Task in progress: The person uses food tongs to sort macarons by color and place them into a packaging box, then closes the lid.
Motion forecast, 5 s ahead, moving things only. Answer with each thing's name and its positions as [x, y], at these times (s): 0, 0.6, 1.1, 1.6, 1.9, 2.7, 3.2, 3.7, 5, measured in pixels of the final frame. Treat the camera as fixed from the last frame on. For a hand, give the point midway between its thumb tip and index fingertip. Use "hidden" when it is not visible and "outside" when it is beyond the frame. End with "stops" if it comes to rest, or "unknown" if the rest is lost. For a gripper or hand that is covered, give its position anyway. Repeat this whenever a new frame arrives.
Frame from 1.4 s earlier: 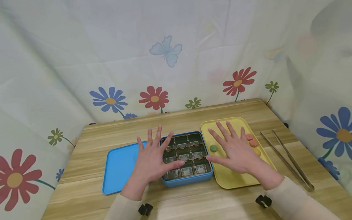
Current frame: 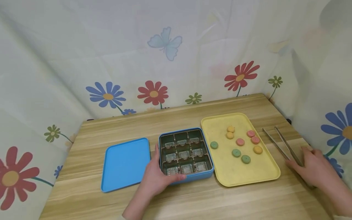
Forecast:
metal food tongs: [289, 156] [288, 148] [264, 156] [263, 158] [263, 156] [213, 140] [186, 147] [185, 146] [271, 148]
pink macaron: [240, 142] [240, 142] [240, 142] [240, 141] [239, 137] [194, 125] [170, 133] [169, 145] [169, 145]
right hand: [288, 152] [290, 158] [265, 166] [263, 169] [262, 167] [219, 151] [193, 155] [193, 155] [273, 159]

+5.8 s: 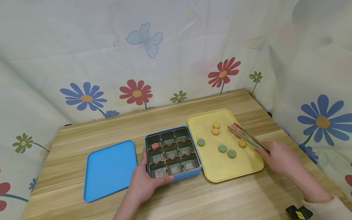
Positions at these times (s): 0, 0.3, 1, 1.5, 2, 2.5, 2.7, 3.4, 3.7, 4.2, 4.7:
metal food tongs: [252, 139] [253, 136] [229, 131] [192, 150] [177, 155] [229, 142] [246, 144] [259, 150] [258, 149] [248, 143] [215, 148]
pink macaron: [233, 127] [232, 122] [204, 116] [167, 136] [159, 158] stops
pink macaron: [238, 134] [238, 134] [238, 134] [238, 134] [238, 134] [238, 134] [238, 134] [239, 134] [238, 134] [225, 125] [188, 131]
right hand: [253, 151] [253, 147] [231, 145] [200, 160] [187, 166] [232, 156] [246, 157] [258, 161] [256, 158] [249, 155] [218, 161]

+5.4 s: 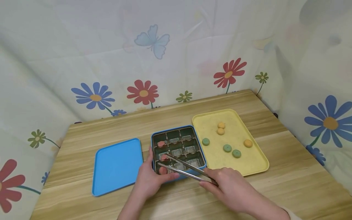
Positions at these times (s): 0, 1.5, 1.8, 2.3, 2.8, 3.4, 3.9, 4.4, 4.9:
metal food tongs: [190, 170] [238, 143] [237, 140] [220, 136] [200, 142] [219, 134] [237, 136] [239, 137] [233, 133]
yellow macaron: [221, 131] [218, 130] [216, 126] [198, 122] [178, 130] [174, 141] stops
yellow macaron: [221, 125] [221, 125] [221, 125] [221, 125] [221, 125] [221, 125] [221, 125] [221, 124] [214, 118]
right hand: [200, 181] [240, 153] [238, 150] [225, 149] [207, 153] [223, 146] [239, 145] [239, 146] [236, 145]

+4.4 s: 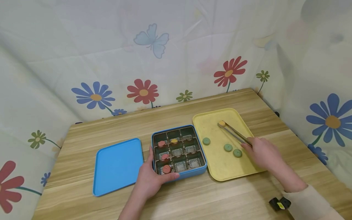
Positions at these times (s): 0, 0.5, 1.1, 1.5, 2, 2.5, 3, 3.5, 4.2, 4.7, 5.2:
metal food tongs: [239, 136] [234, 132] [212, 148] [203, 155] [234, 144] [268, 157] [270, 161] [266, 158] [229, 164] [208, 170] [230, 152]
yellow macaron: [222, 123] [214, 118] [187, 132] [178, 144] [176, 153] stops
yellow macaron: [249, 142] [249, 142] [249, 142] [249, 142] [249, 142] [249, 142] [250, 142] [243, 137] [200, 144] [180, 167] [180, 167]
right hand: [239, 146] [237, 145] [218, 161] [211, 167] [236, 157] [268, 167] [270, 168] [266, 170] [230, 174] [216, 182] [233, 164]

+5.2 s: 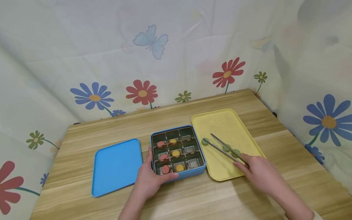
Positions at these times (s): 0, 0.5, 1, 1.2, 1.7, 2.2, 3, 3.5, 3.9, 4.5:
metal food tongs: [229, 152] [227, 154] [224, 148] [218, 146] [210, 144] [209, 144] [223, 144] [243, 161] [247, 162] [245, 151]
green macaron: [205, 141] [206, 140] [203, 131] [196, 130] [189, 129] [188, 128] [188, 138] stops
green macaron: [227, 148] [227, 148] [227, 148] [227, 148] [227, 148] [227, 148] [227, 148] [227, 148] [227, 147] [223, 134]
right hand: [232, 164] [227, 160] [228, 159] [223, 158] [215, 156] [214, 156] [227, 157] [245, 172] [250, 174] [248, 165]

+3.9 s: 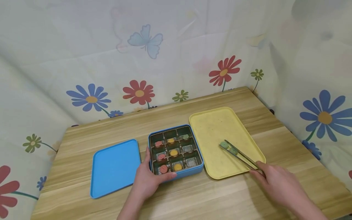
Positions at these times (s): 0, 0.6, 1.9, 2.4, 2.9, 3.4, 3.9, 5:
metal food tongs: [244, 159] [242, 149] [210, 153] [227, 151] [254, 166] [257, 168] [254, 162] [221, 164]
green macaron: [224, 145] [220, 133] [186, 138] [187, 147] stops
green macaron: [233, 151] [233, 151] [233, 151] [233, 151] [233, 151] [233, 150] [229, 142] [194, 145]
right hand: [247, 172] [245, 163] [215, 165] [231, 164] [257, 178] [257, 175] [253, 172] [226, 176]

